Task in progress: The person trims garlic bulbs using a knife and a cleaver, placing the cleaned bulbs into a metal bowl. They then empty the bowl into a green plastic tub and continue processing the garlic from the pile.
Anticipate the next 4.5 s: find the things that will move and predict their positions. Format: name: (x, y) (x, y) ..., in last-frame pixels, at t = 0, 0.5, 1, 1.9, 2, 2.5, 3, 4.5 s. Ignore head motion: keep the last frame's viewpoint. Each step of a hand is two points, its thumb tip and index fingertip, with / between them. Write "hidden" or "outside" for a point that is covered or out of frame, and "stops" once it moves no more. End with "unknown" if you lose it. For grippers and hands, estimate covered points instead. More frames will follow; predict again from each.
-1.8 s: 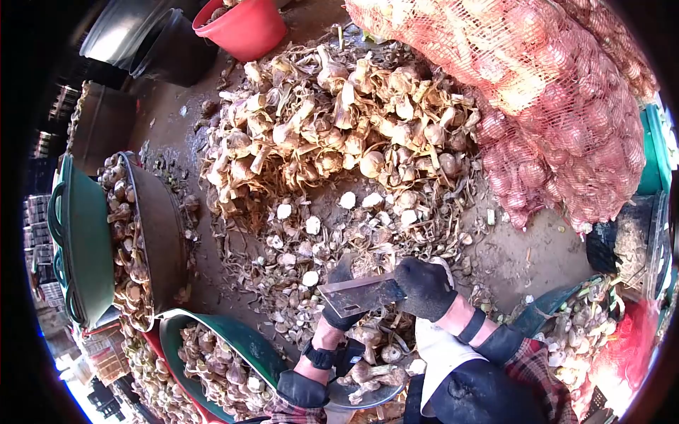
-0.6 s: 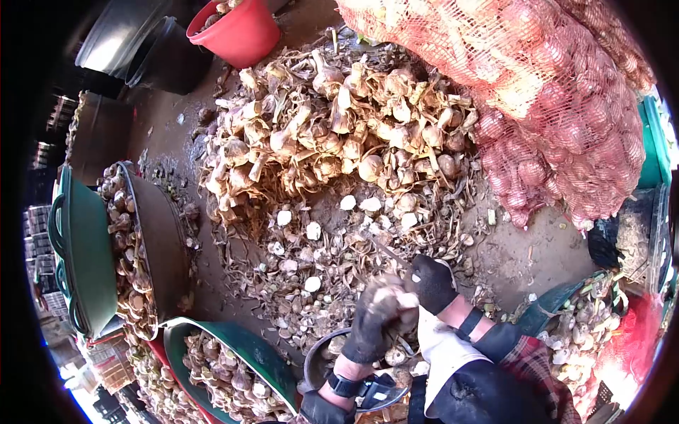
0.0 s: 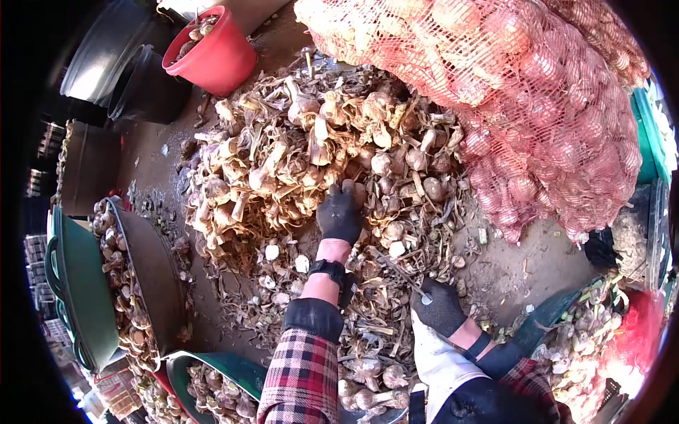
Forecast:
cleaver knife: (401, 273) (361, 310) (378, 326) (373, 303) (375, 311) (416, 273) (373, 309) (425, 174)
garlic bulb: (351, 192) (366, 290) (376, 312) (368, 361) (385, 407) hidden hidden hidden
garlic bulb: (394, 230) (394, 230) (394, 230) (394, 230) (394, 230) (376, 208) (381, 285) hidden
left hand: (353, 205)/(350, 189) (388, 310)/(361, 269) (392, 327)/(379, 301) (331, 374)/(361, 342) outside/(407, 387) (385, 215)/(364, 202) (393, 305)/(376, 273) (391, 346)/(381, 324)
right hand: (413, 298)/(420, 297) (398, 313)/(406, 300) (403, 319)/(406, 302) (397, 318)/(404, 309) (399, 322)/(405, 315) (419, 293)/(427, 295) (411, 313)/(415, 300) (429, 200)/(447, 191)

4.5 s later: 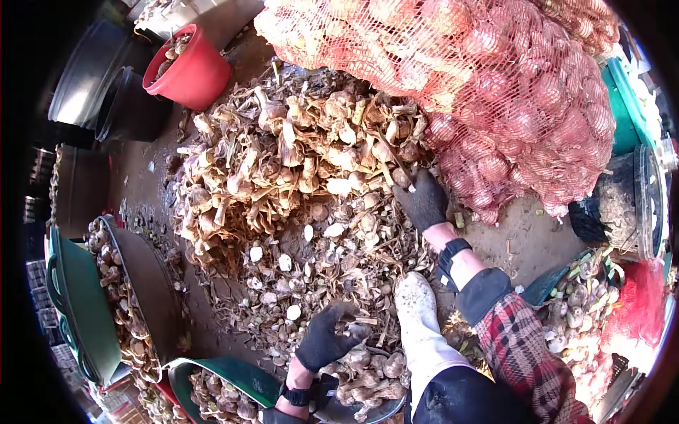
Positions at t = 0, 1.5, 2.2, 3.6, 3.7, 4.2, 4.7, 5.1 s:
cleaver knife: (390, 164) (387, 255) (381, 273) (253, 139) (246, 199) (334, 247) (313, 266) (322, 309)
garlic bulb: (404, 176) (320, 285) hidden hidden hidden hidden hidden hidden
garlic bulb: hidden hidden hidden hidden hidden (253, 214) (302, 242) (314, 281)
left hand: (369, 333)/(357, 311) (341, 291)/(318, 269) (283, 251)/(266, 231) (254, 206)/(250, 179) (265, 225)/(259, 198) (278, 229)/(263, 216) (323, 254)/(288, 221) (337, 303)/(307, 271)
right hand: (397, 189)/(415, 178) (393, 278)/(399, 279) (389, 290)/(400, 289) (271, 147)/(284, 141) (270, 199)/(277, 191) (347, 264)/(349, 253) (344, 271)/(349, 257) (356, 296)/(351, 282)

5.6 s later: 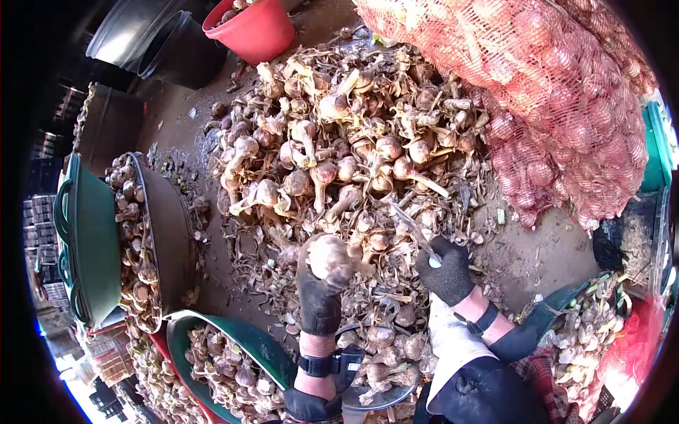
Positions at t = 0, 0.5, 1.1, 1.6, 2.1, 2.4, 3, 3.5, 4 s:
cleaver knife: (413, 228) (381, 292) (379, 278) (365, 300) (415, 251) (391, 272) (383, 287) (352, 298) (384, 262)
garlic bulb: (329, 257) (375, 358) hidden hidden hidden hidden hidden hidden hidden
garlic bulb: (289, 252) (289, 252) (289, 252) (362, 275) (333, 288) (343, 289) (352, 321) hidden hidden
garlic bulb: hidden hidden hidden hidden hidden hidden (309, 256) (354, 270) (381, 306)
left hand: (347, 267)/(326, 237) (354, 399)/(402, 331) (307, 274)/(286, 241) (375, 296)/(358, 261) (365, 301)/(336, 267) (351, 301)/(338, 272) (320, 252)/(301, 253) (377, 290)/(349, 258) (402, 314)/(388, 288)
right hand: (422, 255)/(428, 255) (396, 295)/(403, 290) (390, 284)/(397, 282) (401, 289)/(400, 278) (421, 264)/(426, 263) (393, 283)/(400, 279) (395, 292)/(402, 289) (395, 299)/(397, 285) (414, 275)/(419, 269)

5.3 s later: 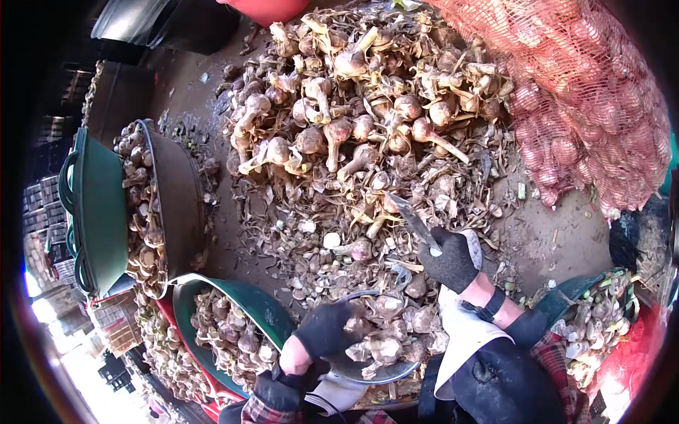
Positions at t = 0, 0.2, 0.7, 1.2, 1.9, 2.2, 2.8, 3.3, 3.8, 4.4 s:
cleaver knife: (414, 223) (420, 209) (420, 196) (438, 195) (394, 275) (439, 203) (409, 265) (435, 210) (396, 258) (442, 200)
garlic bulbs with stalks: (360, 250) (358, 245) (354, 212) (359, 228) (391, 245) (375, 251) (409, 337) hidden hidden hidden
garlic bulb: hidden hidden hidden hidden hidden (396, 193) (396, 193) (396, 194) (406, 227) (366, 231)
left hand: (364, 319)/(359, 296) (368, 270)/(365, 244) (359, 229)/(372, 217) (381, 241)/(356, 201) (410, 270)/(394, 237) (400, 272)/(375, 228) (380, 348)/(420, 303) (405, 205)/(389, 185) (422, 264)/(395, 214) (386, 248)/(369, 224)
right hand: (422, 246)/(428, 247) (423, 237)/(431, 238) (424, 224)/(431, 222) (436, 227)/(443, 224) (428, 254)/(429, 243) (451, 227)/(459, 225) (426, 251)/(432, 250) (441, 237)/(447, 238) (436, 258)/(442, 243) (450, 228)/(455, 229)

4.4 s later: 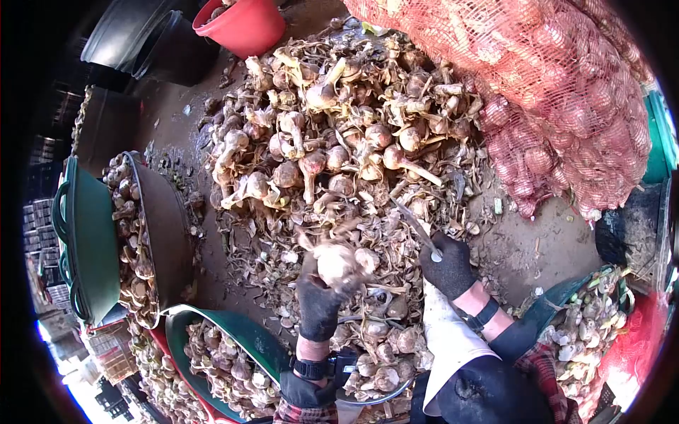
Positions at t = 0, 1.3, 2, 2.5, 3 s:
cleaver knife: (415, 225) (364, 270) (409, 243) (408, 244) (406, 252)
garlic bulb: hidden (364, 245) (374, 286) (383, 289) (362, 268)
left hand: (358, 277)/(341, 254) (380, 267)/(351, 229) (398, 300)/(378, 268) (398, 288)/(377, 265) (364, 275)/(365, 255)
right hand: (425, 251)/(430, 251) (401, 274)/(410, 264) (428, 259)/(435, 256) (426, 260)/(432, 254) (408, 265)/(415, 261)

